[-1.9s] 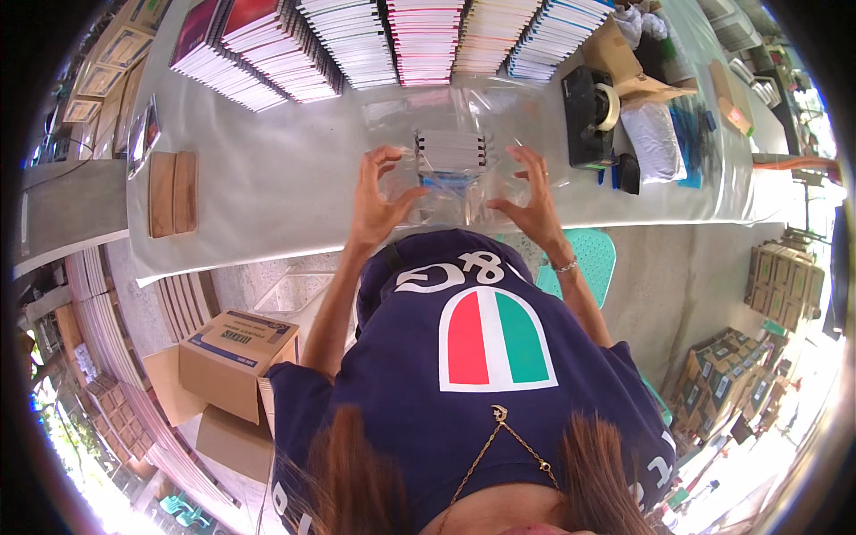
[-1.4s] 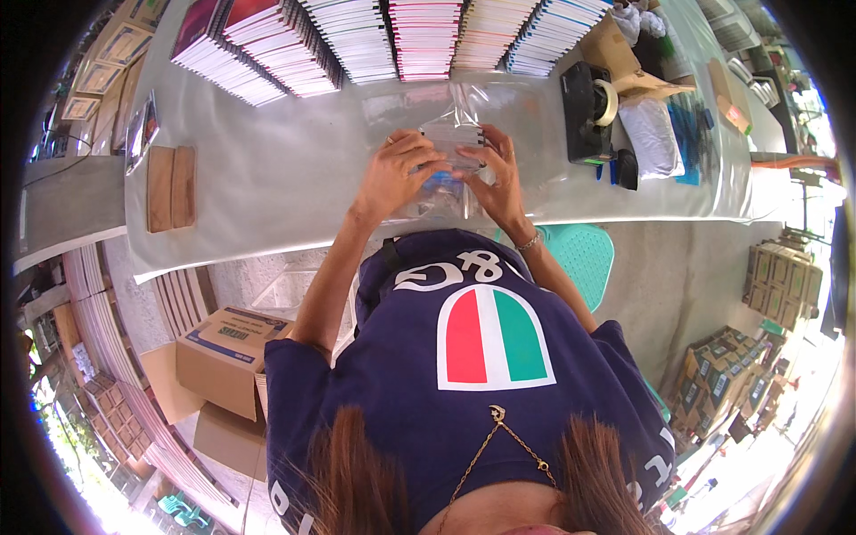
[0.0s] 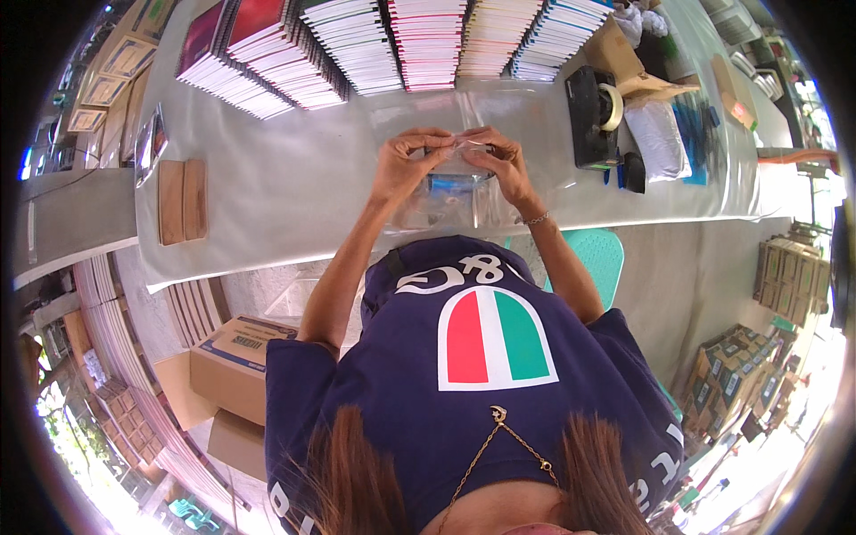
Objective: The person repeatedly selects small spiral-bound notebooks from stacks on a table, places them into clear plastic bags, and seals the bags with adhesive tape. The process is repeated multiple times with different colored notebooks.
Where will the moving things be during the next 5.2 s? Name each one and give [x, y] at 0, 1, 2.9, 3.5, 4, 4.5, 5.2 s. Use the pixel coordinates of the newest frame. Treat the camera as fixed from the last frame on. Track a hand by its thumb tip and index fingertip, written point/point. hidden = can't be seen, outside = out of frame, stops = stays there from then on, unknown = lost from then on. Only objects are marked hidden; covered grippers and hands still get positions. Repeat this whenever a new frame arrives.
bundle of small spiral notebooks: [453, 163] [461, 165] [447, 160] [455, 161] [329, 151] [195, 176] [190, 168]
clear plastic bag: [455, 150] [459, 165] [439, 160] [449, 164] [309, 158] [191, 178] [189, 168]
left hand: [448, 153]/[451, 142] [450, 180]/[461, 166] [451, 183]/[468, 156] [458, 184]/[472, 141] [384, 162]/[376, 106] [226, 193]/[209, 171] [220, 170]/[190, 170]
right hand: [468, 157]/[463, 138] [584, 141]/[597, 129] [468, 173]/[469, 185] [465, 179]/[472, 188] [520, 179]/[524, 168] [518, 162]/[516, 156] [538, 171]/[538, 163]

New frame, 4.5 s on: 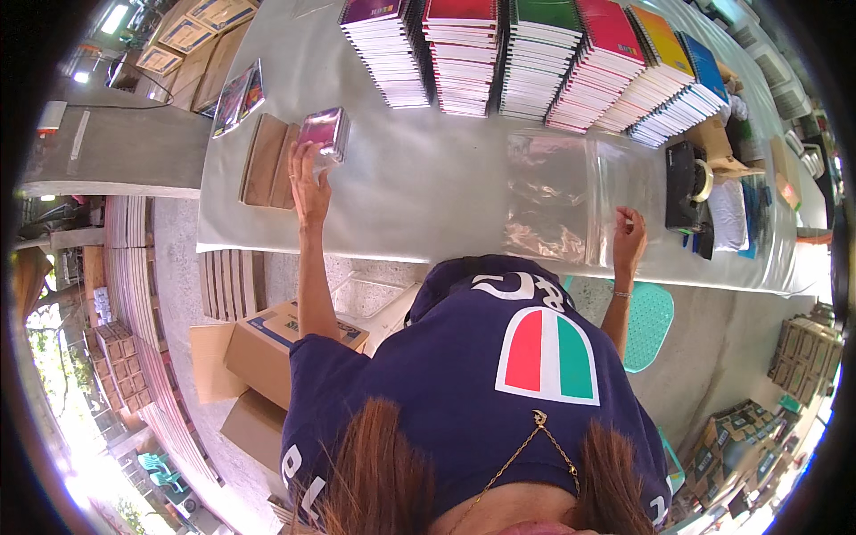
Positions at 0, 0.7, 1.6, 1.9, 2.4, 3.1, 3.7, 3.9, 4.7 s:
bundle of small spiral notebooks: [324, 135] [300, 129] stops
clear plastic bag: [324, 135] [300, 129] stops
blue spiral notebook: [704, 64] [704, 64] [704, 64] [704, 64] [707, 69] [612, 86] [613, 97] [640, 94] [596, 84]
yellow spiral notebook: [661, 40] [661, 40] [661, 40] [661, 40] [661, 40] [644, 39] [622, 42] [589, 86] [547, 84]
left hand: [333, 168]/[324, 138] [321, 143]/[289, 133] [451, 170]/[430, 150] [486, 167]/[468, 145] [594, 134]/[580, 104] [609, 88]/[585, 69] [599, 71]/[594, 63] [589, 85]/[584, 77] [546, 79]/[542, 73]
right hand: [621, 216]/[621, 210] [634, 228]/[635, 220] [647, 191]/[652, 182] [726, 109]/[726, 106] [716, 80]/[715, 79] [632, 33]/[656, 15] [639, 3]/outside [589, 9]/outside [596, 19]/outside

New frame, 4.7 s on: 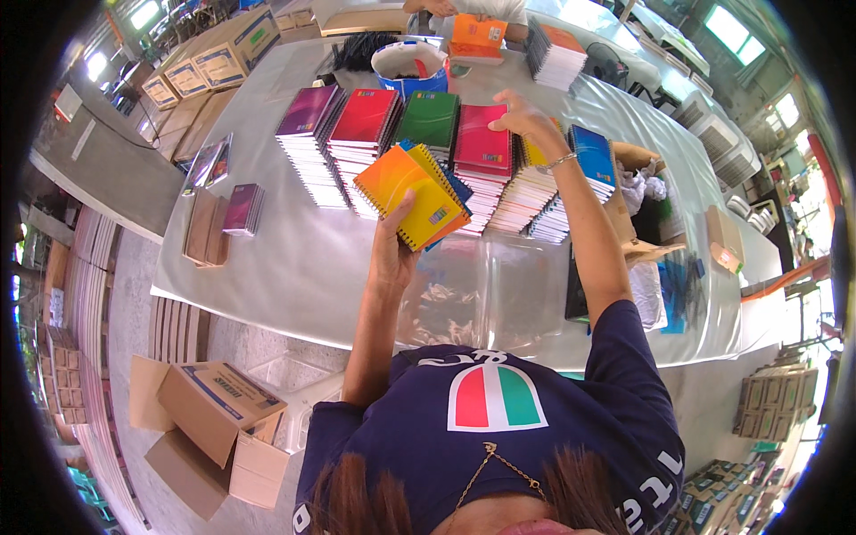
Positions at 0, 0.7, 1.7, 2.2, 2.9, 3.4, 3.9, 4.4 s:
blue spiral notebook: [455, 191] hidden hidden hidden hidden [325, 216] [330, 225] [336, 228]
yellow spiral notebook: [411, 195] [364, 209] hidden hidden hidden hidden hidden hidden
pink spiral notebook: [483, 138] [401, 180] [348, 225] [353, 220] [331, 213] [317, 229] [322, 239] [336, 253]
green spiral notebook: [427, 120] [432, 115] [357, 156] [326, 219] [313, 223] [306, 225] [310, 236] [319, 235]
red spiral notebook: [364, 116] [364, 116] [361, 121] [359, 123] [283, 161] [284, 250] [290, 257] [296, 255]
left hand: [406, 192]/[415, 184] [375, 193]/[394, 185] [322, 218]/[352, 204] [303, 218]/[327, 206] [244, 244]/[305, 207] [281, 251]/[289, 235] [289, 257]/[293, 242] [291, 255]/[300, 241]
right hand: [491, 124]/[498, 99] [424, 110]/[431, 87] [352, 125]/[343, 104] [373, 135]/[366, 116] [302, 94]/[288, 97] [305, 118]/[322, 96] [308, 105]/[315, 63] [310, 87]/[313, 56]

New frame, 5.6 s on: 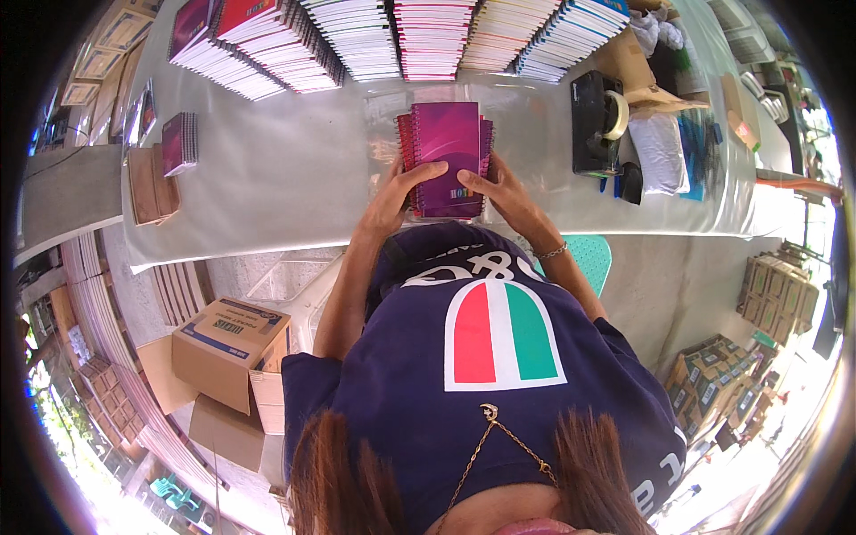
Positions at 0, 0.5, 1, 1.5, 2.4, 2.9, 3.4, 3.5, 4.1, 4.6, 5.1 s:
blue spiral notebook: hidden hidden [513, 175] [545, 188] [553, 216] [565, 218] [566, 220] [566, 219] [578, 218] [566, 214] [515, 177]
red spiral notebook: [404, 147] [503, 176] hidden hidden hidden hidden hidden hidden hidden hidden hidden
purple spiral notebook: [447, 154] [442, 157] [467, 143] [503, 168] [516, 192] [529, 191] [529, 194] [530, 193] [542, 191] [526, 187] hidden
clear plastic bag: [391, 134] [391, 134] [391, 134] [416, 151] [421, 155] [436, 158] [440, 147] [440, 146] [442, 148] [446, 124] [446, 124]
left hand: [440, 166]/[437, 151] [431, 157]/[451, 157] [442, 165]/[443, 158] [426, 178]/[426, 143] [406, 139]/[402, 133] [446, 133]/[457, 111] [499, 133]/[507, 111] [503, 133]/[510, 111] [502, 151]/[518, 118] [480, 155]/[473, 120] [489, 174]/[477, 113]
right hand: [461, 173]/[461, 148] [481, 192]/[499, 136] [517, 176]/[529, 151] [563, 180]/[534, 167] [569, 213]/[547, 197] [581, 215]/[559, 197] [579, 217]/[561, 203] [580, 217]/[563, 204] [595, 218]/[574, 197] [583, 211]/[560, 192] [521, 175]/[523, 149]

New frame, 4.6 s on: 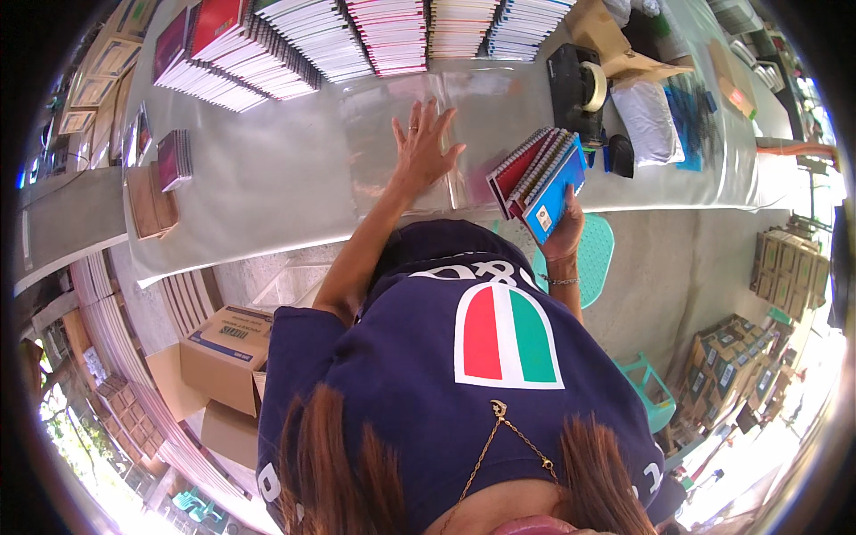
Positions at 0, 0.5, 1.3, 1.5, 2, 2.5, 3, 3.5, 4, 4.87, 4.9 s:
blue spiral notebook: [554, 191] [492, 157] [377, 178] [349, 182] [374, 181] [364, 186] [447, 171] stops
yellow spiral notebook: hidden [500, 108] [397, 156] [370, 161] [394, 163] [385, 169] hidden hidden hidden hidden hidden
left hand: [461, 142]/[451, 108] [462, 155]/[448, 98] [367, 184]/[350, 152] [336, 187]/[333, 163] [356, 185]/[356, 164] [348, 192]/[346, 168] [435, 181]/[397, 131] [430, 187]/[401, 139] [430, 189]/[395, 130] [430, 182]/[390, 134] [430, 181]/[391, 135]
right hand: [570, 187]/[546, 170] [497, 154]/[501, 129] [429, 152]/[419, 125] [428, 163]/[422, 140] [510, 153]/[504, 134] [502, 161]/[503, 136] [449, 188]/[453, 126] [469, 181]/[464, 126] [449, 181]/[449, 125] [455, 176]/[457, 129] [455, 177]/[457, 130]

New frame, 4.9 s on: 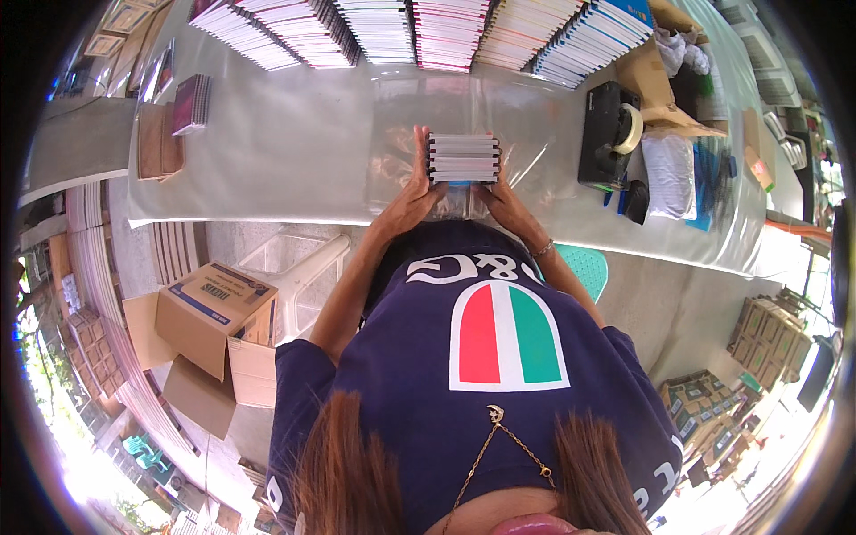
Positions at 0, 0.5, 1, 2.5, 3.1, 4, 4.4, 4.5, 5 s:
blue spiral notebook: [463, 181] [464, 179] [463, 182] [464, 187] [472, 185] [497, 181] [502, 165] [494, 156] [471, 147]
left hand: [447, 184]/[419, 129] [448, 184]/[429, 134] [449, 188]/[434, 139] [441, 192]/[427, 141] [449, 187]/[427, 140] [458, 188]/[449, 140] [466, 178]/[454, 133] [468, 169]/[453, 129] [460, 153]/[439, 140]
right hand: [472, 186]/[485, 140] [499, 188]/[517, 140] [464, 204]/[482, 130] [475, 191]/[479, 155] [480, 186]/[477, 160] [504, 186]/[499, 177] [498, 180]/[502, 156] [496, 175]/[502, 148] [484, 165]/[486, 158]

